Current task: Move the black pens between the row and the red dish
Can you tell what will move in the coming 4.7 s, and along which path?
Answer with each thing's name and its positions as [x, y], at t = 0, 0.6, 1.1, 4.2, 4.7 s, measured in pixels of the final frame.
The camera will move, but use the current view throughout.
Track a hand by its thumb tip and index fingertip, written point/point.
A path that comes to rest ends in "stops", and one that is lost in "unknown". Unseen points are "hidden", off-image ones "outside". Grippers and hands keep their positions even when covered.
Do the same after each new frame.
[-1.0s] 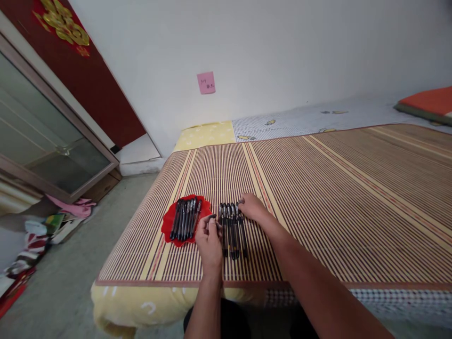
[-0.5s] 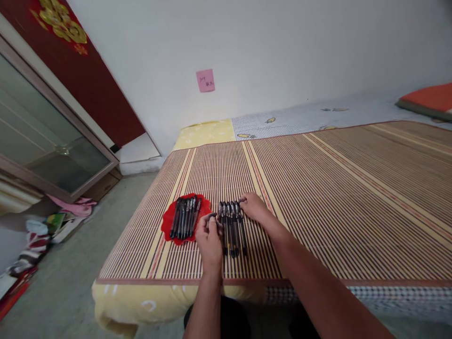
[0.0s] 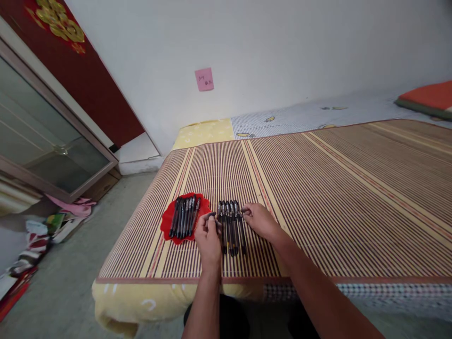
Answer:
black pen: [211, 216] [215, 216] [233, 231] hidden hidden
left hand: [214, 215]/[215, 216] [220, 217]/[220, 216] [236, 231]/[239, 227] unknown
right hand: [245, 216]/[239, 213] [243, 221]/[239, 212] [242, 221]/[239, 212] [232, 254]/[228, 252] [229, 260]/[228, 259]

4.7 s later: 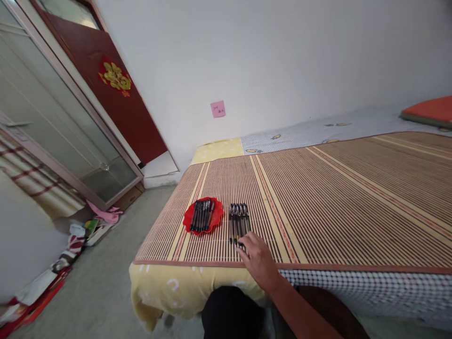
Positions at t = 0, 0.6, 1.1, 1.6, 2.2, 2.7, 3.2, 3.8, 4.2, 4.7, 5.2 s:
black pen: hidden hidden hidden [237, 195] [253, 207] [233, 206] [231, 206] [229, 206] [229, 206] [232, 208] [247, 208]
black pen cap: hidden hidden hidden hidden hidden [269, 193] [258, 200] [250, 203] [250, 204] [250, 205] hidden
right hand: [239, 249]/[238, 247] [228, 273]/[230, 281] [239, 268]/[239, 274] [263, 208]/[259, 215] [255, 197]/[256, 203] [265, 194]/[269, 197] [255, 201]/[260, 203] [250, 205]/[252, 207] [251, 205]/[249, 205] [252, 205]/[248, 206] [254, 198]/[253, 200]

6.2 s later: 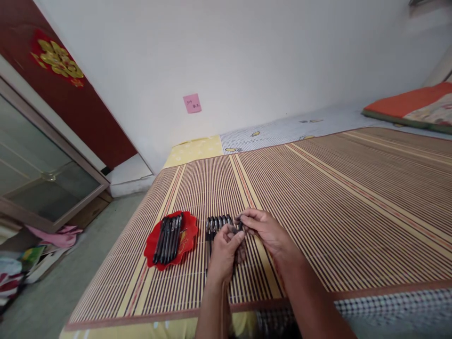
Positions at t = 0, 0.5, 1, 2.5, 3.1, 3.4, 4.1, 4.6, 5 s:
black pen: [236, 231] [238, 233] [244, 247] [229, 243] [230, 241] [229, 240] [227, 240] [221, 240] [233, 245]
pen refill with tip: hidden hidden [264, 212] [238, 251] [237, 250] [237, 249] [235, 249] [236, 251] hidden
left hand: [245, 230]/[239, 234] [245, 230]/[243, 232] [249, 237]/[246, 247] [233, 249]/[233, 239] [233, 248]/[234, 236] [233, 247]/[232, 232] [230, 245]/[229, 233] [225, 244]/[224, 232] [241, 257]/[232, 237]
right hand: [239, 218]/[238, 219] [240, 217]/[239, 219] [276, 193]/[276, 196] [237, 242]/[240, 243] [235, 242]/[237, 241] [234, 241]/[232, 231] [233, 232]/[233, 230] [241, 236]/[236, 233] [239, 234]/[233, 229]

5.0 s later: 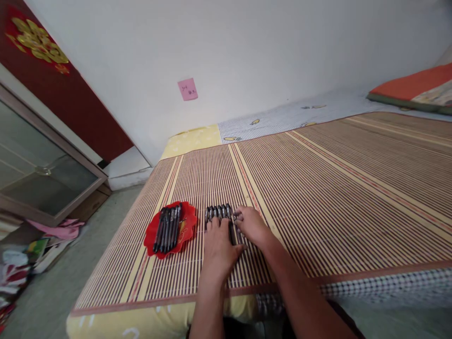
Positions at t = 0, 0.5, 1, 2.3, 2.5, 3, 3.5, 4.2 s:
left hand: [240, 244]/[231, 226] [236, 240]/[228, 222] [235, 240]/[227, 221] [182, 219]/[184, 223] [139, 238]/[156, 244] [169, 227]/[168, 227] [179, 223]/[174, 221] [225, 210]/[215, 208]
right hand: [238, 222]/[232, 218] [238, 219]/[230, 217] [238, 219]/[230, 217] [239, 210]/[235, 213] [241, 202]/[241, 210] [251, 189]/[251, 196] [258, 185]/[256, 193] [249, 188]/[247, 196]

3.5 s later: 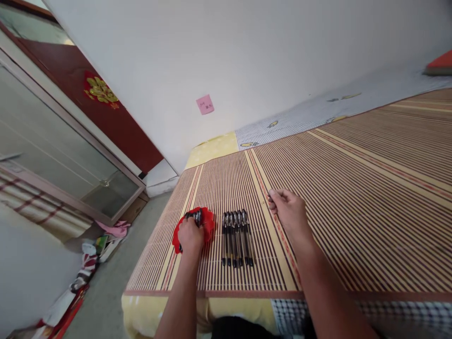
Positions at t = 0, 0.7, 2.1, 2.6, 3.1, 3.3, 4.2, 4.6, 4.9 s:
black pen: hidden [233, 207] [245, 219] [245, 220] [216, 226] stops
black pen cap: hidden hidden hidden hidden [259, 209] [256, 208] [253, 211] [250, 211] [249, 211]
left hand: [200, 226]/[197, 224] [238, 215]/[230, 213] [248, 222]/[246, 223] [250, 221]/[249, 227] [217, 215]/[218, 221] stops
right hand: [270, 191]/[270, 198] [261, 194]/[260, 202] [248, 206]/[252, 210] [248, 207]/[251, 210] [258, 210]/[253, 207] [253, 211]/[249, 209] [252, 211]/[249, 206] [250, 211]/[247, 207] [249, 209]/[246, 206]

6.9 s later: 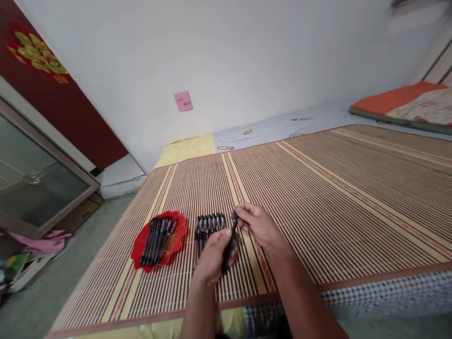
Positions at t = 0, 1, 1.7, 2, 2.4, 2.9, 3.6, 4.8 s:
black pen: [230, 242] [224, 245] [199, 229] [216, 238] [216, 237] [226, 245] [229, 244] [229, 247]
pen refill with tip: hidden [234, 216] [240, 246] [236, 249] [234, 249] [236, 250] [235, 252] hidden
left hand: [235, 228]/[236, 240] [227, 228]/[227, 237] [205, 224]/[208, 229] [220, 241]/[222, 240] [218, 241]/[221, 238] [230, 249]/[234, 248] [232, 251]/[230, 243] [235, 257]/[234, 246]
right hand: [233, 208]/[234, 215] [241, 197]/[235, 198] [232, 219]/[236, 227] [229, 225]/[232, 234] [232, 230]/[231, 231] [235, 236]/[231, 235] [232, 236]/[230, 236] [235, 231]/[225, 224]

